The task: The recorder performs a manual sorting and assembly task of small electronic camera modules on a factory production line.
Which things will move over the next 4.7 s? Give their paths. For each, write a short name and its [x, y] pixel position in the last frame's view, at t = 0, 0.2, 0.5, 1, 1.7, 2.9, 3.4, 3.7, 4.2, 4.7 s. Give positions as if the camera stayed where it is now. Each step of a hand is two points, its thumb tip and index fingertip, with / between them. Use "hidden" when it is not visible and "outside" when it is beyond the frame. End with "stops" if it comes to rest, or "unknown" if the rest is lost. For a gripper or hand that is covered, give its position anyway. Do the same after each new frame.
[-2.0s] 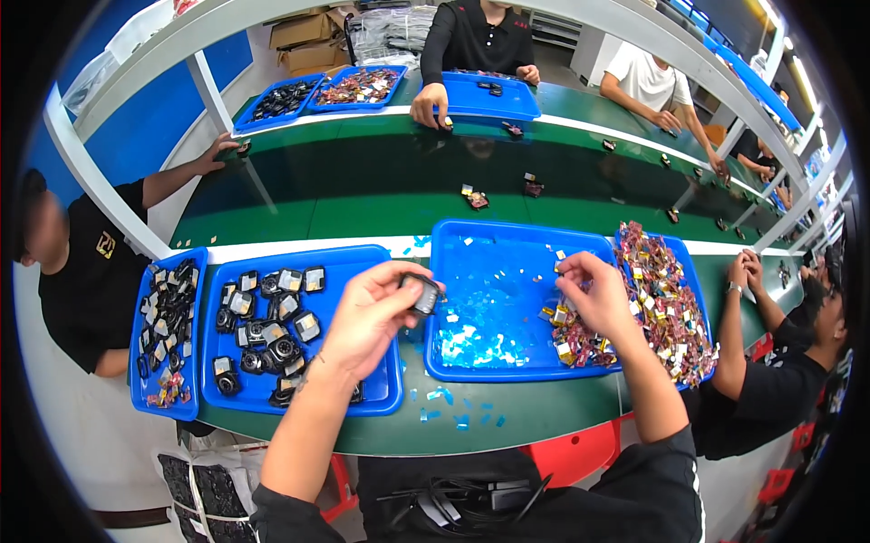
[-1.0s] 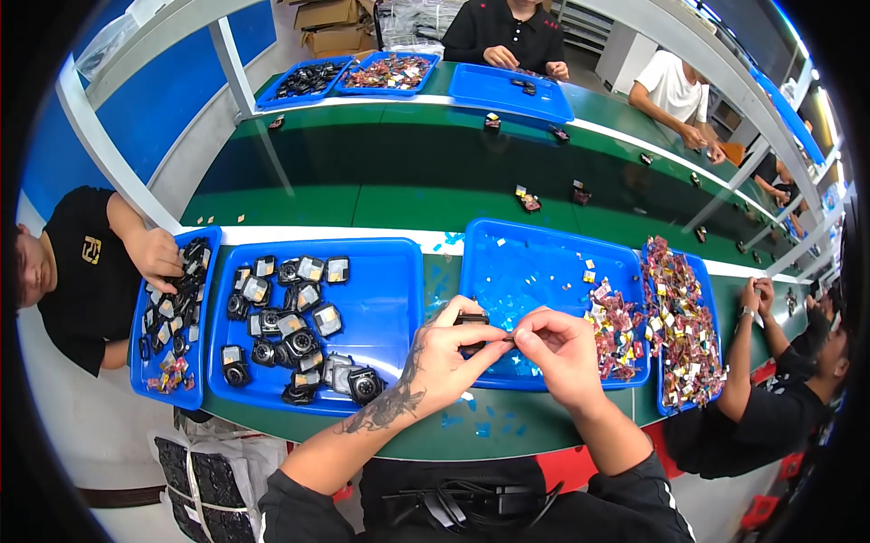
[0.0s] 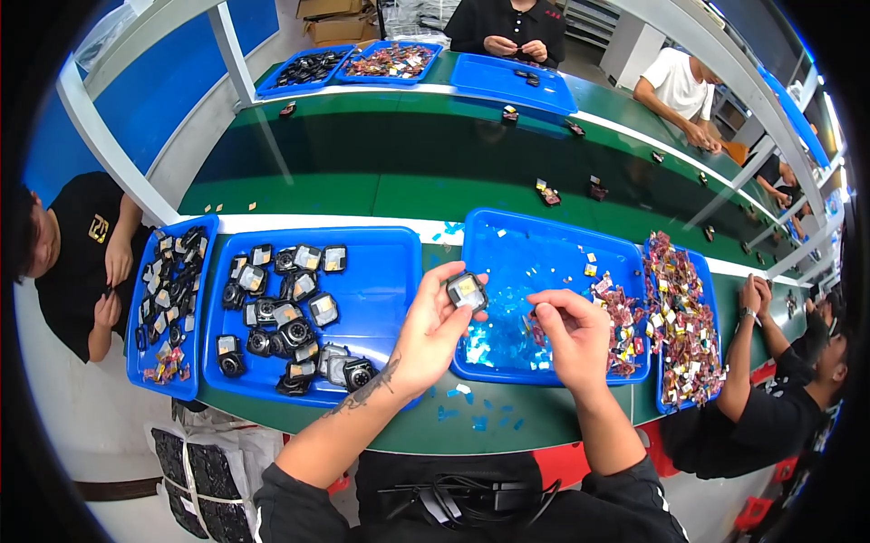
black camera housing: [465, 291] [480, 308] [509, 304] [522, 301] [554, 306] [551, 313] [517, 330] [514, 314] [516, 310] [508, 234]
red circuit board with wired battery: [536, 326] [502, 338] [515, 328] [519, 318] [550, 322] [557, 337] [533, 340] [524, 325] [517, 321] [502, 239]
left hand: [469, 307]/[465, 263] [487, 317]/[495, 295] [495, 322]/[504, 291] [498, 326]/[503, 295] [500, 335]/[505, 304] [493, 338]/[514, 317] [494, 350]/[499, 340] [495, 344]/[501, 325] [494, 340]/[499, 310] [402, 318]/[396, 276]
right hand: [539, 309]/[532, 297] [512, 327]/[506, 312] [515, 328]/[519, 319] [511, 328]/[515, 320] [513, 326]/[517, 322] [530, 338]/[531, 328] [522, 344]/[524, 333] [508, 339]/[517, 321] [507, 334]/[522, 316] [521, 238]/[529, 206]

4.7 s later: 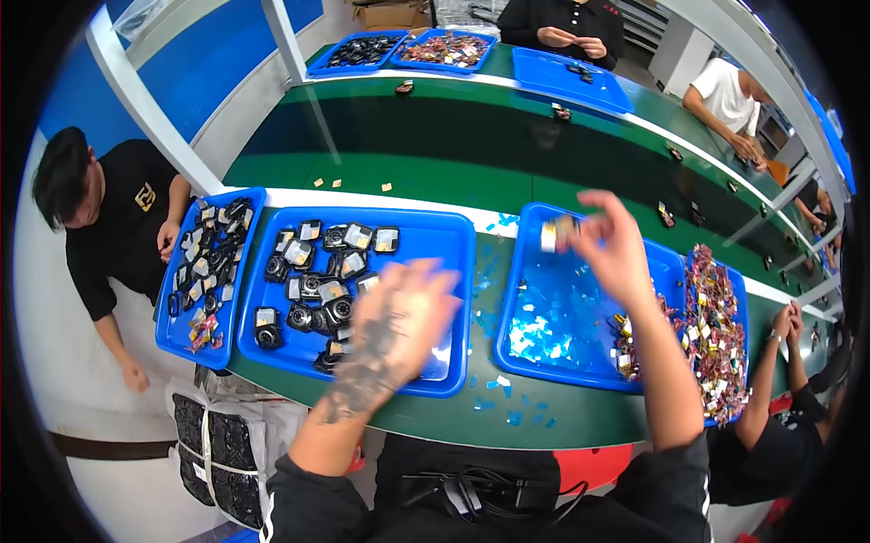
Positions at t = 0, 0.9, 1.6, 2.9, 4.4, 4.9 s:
black camera housing: [568, 232] [665, 222] stops
red circuit board with wired battery: [561, 236] [665, 220] stops
black camera housing: [367, 285] [500, 282] [509, 290] [511, 287] [551, 314] [548, 305]
red circuit board with wired battery: hidden [642, 278] [620, 304] [548, 336] [551, 333] [558, 335]
left hand: [444, 308]/[442, 265] [501, 274]/[505, 256] [523, 321]/[538, 301] [509, 298]/[523, 267] [527, 328]/[542, 296] [523, 332]/[551, 310]
right hand: [568, 237]/[578, 204] [636, 275]/[646, 260] [612, 296]/[612, 291] [567, 324]/[567, 309] [542, 323]/[566, 311] [555, 323]/[561, 309]

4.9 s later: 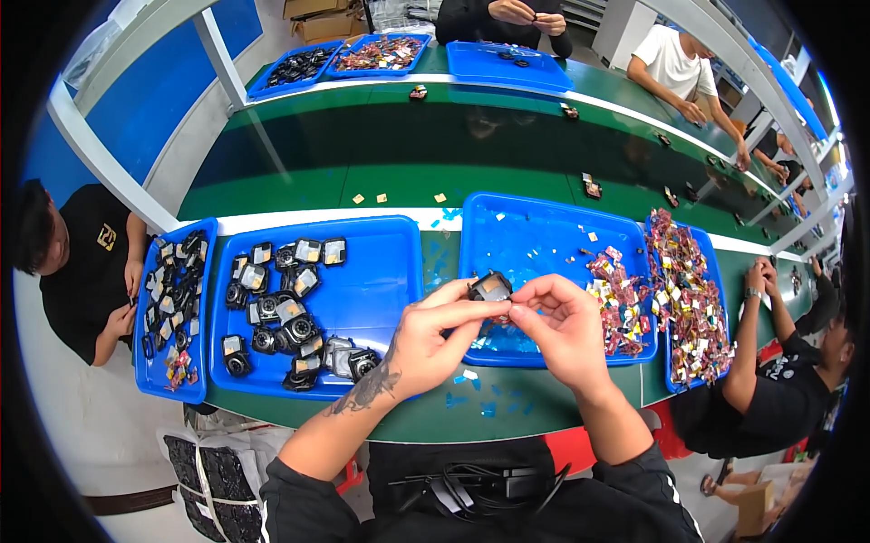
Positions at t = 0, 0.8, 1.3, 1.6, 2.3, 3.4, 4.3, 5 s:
black camera housing: [491, 289] [500, 324] [490, 304] [511, 201] [555, 177] stops
red circuit board with wired battery: [502, 316] [506, 320] [492, 304] [505, 200] [555, 175] stops
black camera housing: [334, 251] [334, 251] [334, 251] [334, 251] [460, 302] [464, 290] [475, 315] [468, 314]
red circuit board with wired battery: hidden hidden hidden hidden hidden [529, 312] [524, 330] [507, 332]
left hand: [481, 320]/[505, 295] [495, 336]/[500, 327] [493, 328]/[497, 284] [408, 268]/[400, 253] [460, 287]/[463, 279] [500, 330]/[501, 291] [507, 346]/[509, 319] [500, 338]/[501, 329]
right hand: [513, 308]/[518, 293] [516, 329]/[526, 315] [503, 319]/[522, 288] [524, 201]/[528, 176] [469, 295]/[465, 282] [550, 308]/[544, 318] [529, 332]/[530, 319] [508, 326]/[520, 320]

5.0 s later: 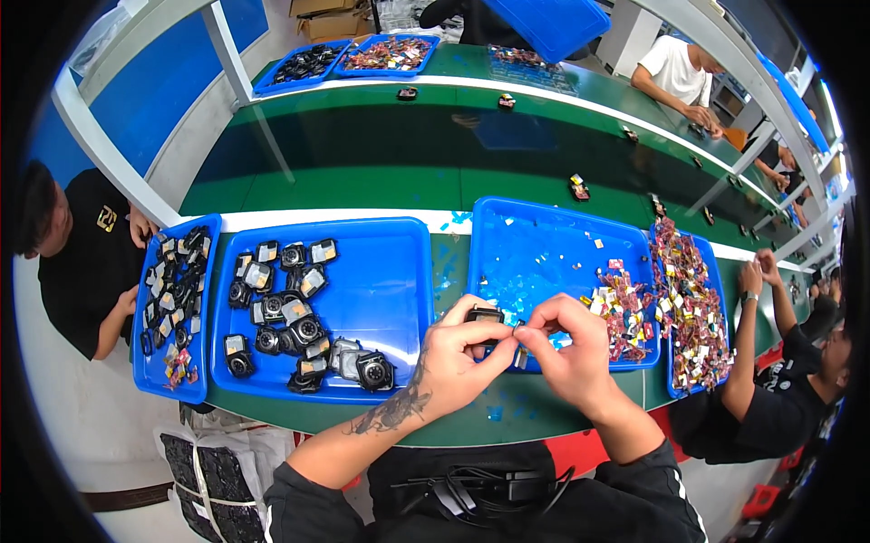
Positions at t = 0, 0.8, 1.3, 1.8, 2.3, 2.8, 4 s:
black camera housing: [484, 319] [489, 296] [505, 302] [509, 308] [505, 298] [505, 314] [512, 236]
red circuit board with wired battery: [518, 337] [541, 317] [511, 333] [510, 331] [510, 324] [527, 333] [513, 242]
left hand: [511, 342]/[512, 334] [481, 317]/[490, 271] [497, 331]/[505, 282] [499, 336]/[509, 294] [494, 322]/[507, 279] [502, 342]/[511, 325] [472, 323]/[477, 270]
right hand: [519, 332]/[531, 326] [548, 322]/[557, 311] [510, 320]/[512, 311] [509, 324]/[522, 319] [518, 337]/[520, 323] [533, 331]/[538, 319] [531, 240]/[530, 202]

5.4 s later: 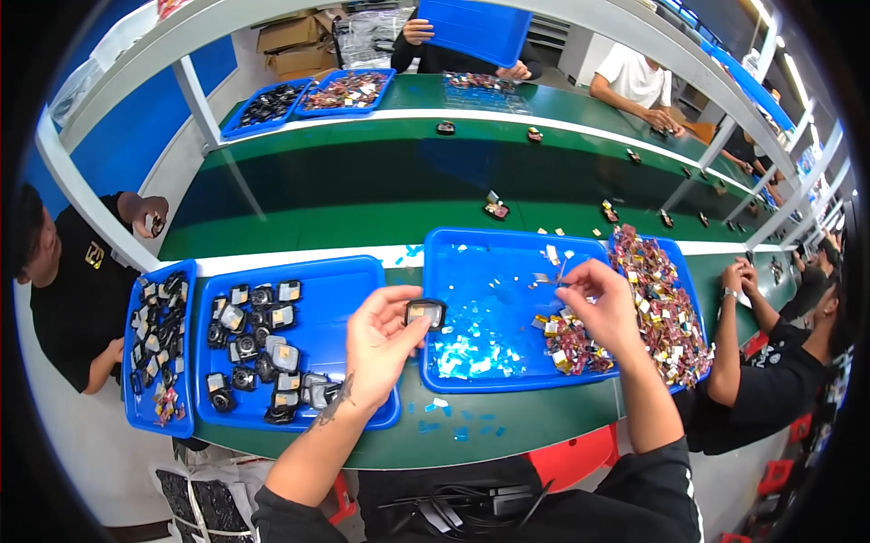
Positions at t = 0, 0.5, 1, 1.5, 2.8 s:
black camera housing: [424, 314] [429, 317] [446, 340] [434, 334] [467, 333]
red circuit board with wired battery: [546, 278] [480, 336] [481, 359] [463, 353] [468, 354]
left hand: [423, 317]/[420, 298] [459, 350]/[466, 324] [469, 369]/[471, 355] [461, 351]/[465, 341] [453, 352]/[464, 320]
right hand: [561, 291]/[568, 282] [500, 336]/[506, 326] [479, 343]/[481, 354] [493, 330]/[491, 309] [467, 350]/[471, 344]

